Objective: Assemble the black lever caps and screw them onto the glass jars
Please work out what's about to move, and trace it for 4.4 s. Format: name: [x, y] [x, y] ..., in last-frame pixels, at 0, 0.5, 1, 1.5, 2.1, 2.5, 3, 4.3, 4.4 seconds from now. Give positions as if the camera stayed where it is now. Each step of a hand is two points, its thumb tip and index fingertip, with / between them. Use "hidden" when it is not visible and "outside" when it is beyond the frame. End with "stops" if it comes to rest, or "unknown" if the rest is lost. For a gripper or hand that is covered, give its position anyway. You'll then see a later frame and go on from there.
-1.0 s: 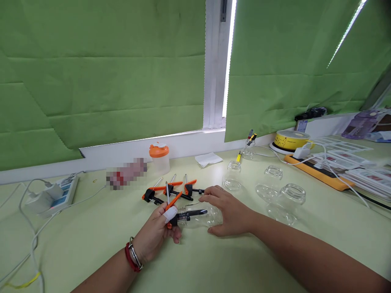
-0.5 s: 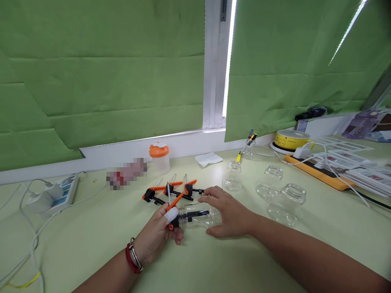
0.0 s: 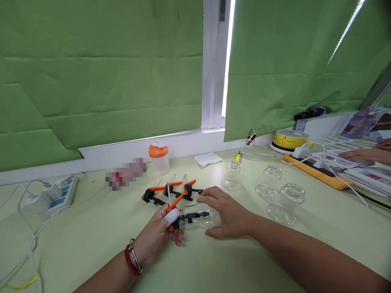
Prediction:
clear glass jar: [201, 216] [200, 214] [199, 218] [200, 221] [199, 221] [198, 221] [201, 224] [199, 227] [199, 226]
left hand: [181, 207]/[181, 212] [178, 206]/[179, 214] [172, 203]/[175, 219] [172, 203]/[173, 221] [172, 204]/[174, 223] [173, 206]/[173, 222] [174, 208]/[175, 222] [173, 206]/[174, 223] [172, 206]/[174, 223]
right hand: [211, 234]/[197, 203] [208, 235]/[202, 193] [204, 240]/[203, 202] [206, 240]/[203, 205] [206, 234]/[201, 202] [205, 220]/[200, 203] [204, 199]/[200, 207] [209, 256]/[204, 224] [210, 254]/[204, 218]

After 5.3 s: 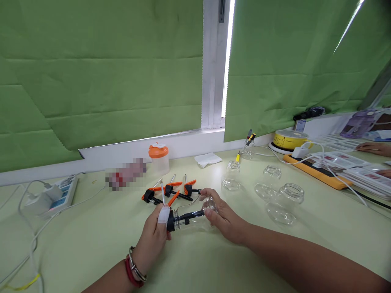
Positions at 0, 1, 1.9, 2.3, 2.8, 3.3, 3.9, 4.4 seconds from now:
black cap with orange lever: [170, 220] [164, 215] [167, 217] [169, 218] [163, 215] stops
clear glass jar: [195, 213] [189, 208] [193, 213] [195, 216] [189, 210] [190, 212] [191, 215] [191, 214]
left hand: [169, 206]/[171, 219] [164, 199]/[168, 217] [166, 203]/[169, 215] [168, 206]/[169, 218] [165, 199]/[167, 216] [164, 198]/[169, 214] [164, 203]/[167, 216] [165, 199]/[168, 215]
right hand: [206, 210]/[201, 195] [204, 232]/[201, 183] [203, 210]/[198, 203] [205, 199]/[202, 219] [208, 230]/[198, 188] [206, 233]/[198, 188] [207, 212]/[196, 200] [204, 218]/[200, 187]

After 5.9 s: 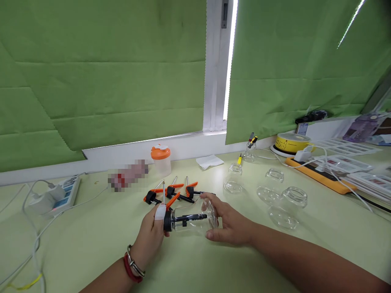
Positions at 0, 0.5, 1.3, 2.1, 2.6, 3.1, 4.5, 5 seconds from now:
black cap with orange lever: [167, 221] [170, 222] hidden [172, 219] [203, 164] [218, 163] stops
clear glass jar: [195, 218] [197, 220] [196, 220] [197, 219] [213, 181] [216, 180] stops
black cap with orange lever: [189, 192] [189, 192] [189, 192] [189, 192] [189, 192] [189, 192] [184, 219] [176, 217]
clear glass jar: [234, 179] [234, 179] [234, 179] [234, 179] [234, 179] [234, 179] [234, 179] [244, 176]
right hand: [207, 238]/[200, 196] [206, 208]/[199, 208] [208, 247]/[200, 209] [206, 240]/[197, 201] [209, 190]/[217, 171] [213, 187]/[220, 172] [209, 209]/[198, 205] [239, 168]/[243, 157]

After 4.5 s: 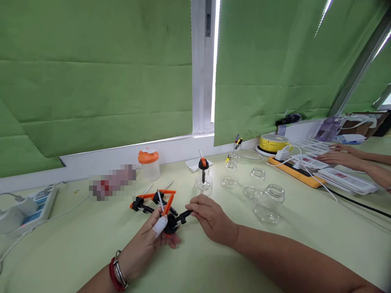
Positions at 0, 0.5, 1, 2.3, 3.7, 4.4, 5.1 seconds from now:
black cap with orange lever: [170, 225] [162, 224] [157, 222] [153, 222] [163, 234] [161, 235] [156, 233]
clear glass jar: [230, 175] [229, 177] [216, 200] [202, 198] [188, 226] [185, 229] [184, 226]
left hand: [168, 215]/[172, 209] [167, 215]/[166, 221] [162, 209]/[163, 215] [156, 208]/[160, 213] [171, 216]/[170, 225] [167, 213]/[168, 227] [161, 210]/[163, 228]
right hand: [195, 213]/[185, 209] [225, 170]/[228, 159] [210, 192]/[216, 184] [207, 212]/[201, 189] [192, 237]/[188, 210] [189, 237]/[182, 216] [195, 244]/[185, 216]

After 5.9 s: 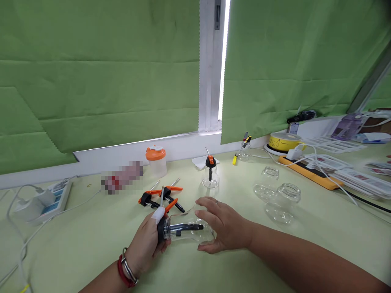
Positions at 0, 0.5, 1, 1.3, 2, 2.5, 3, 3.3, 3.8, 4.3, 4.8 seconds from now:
right hand: [201, 250]/[195, 214] [199, 253]/[194, 205] [196, 231]/[195, 211] [196, 226]/[194, 212] [198, 207]/[197, 226] [198, 207]/[197, 222] [198, 247]/[194, 205] [200, 255]/[192, 210] [203, 234]/[195, 231] [203, 261]/[194, 209] [199, 217]/[197, 223]

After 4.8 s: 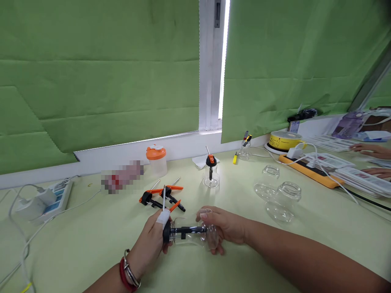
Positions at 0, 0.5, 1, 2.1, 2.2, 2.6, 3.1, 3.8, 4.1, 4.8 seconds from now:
clear glass jar: [195, 232] [194, 229] [189, 221] [193, 227] [194, 227] [195, 227] [191, 222] [191, 224] [191, 225] [193, 226]
right hand: [200, 216]/[198, 222] [205, 196]/[195, 215] [206, 247]/[194, 207] [204, 221]/[197, 212] [204, 215]/[198, 215] [204, 203]/[198, 217] [207, 236]/[197, 196] [208, 254]/[195, 204] [208, 254]/[195, 201] [207, 202]/[196, 216]

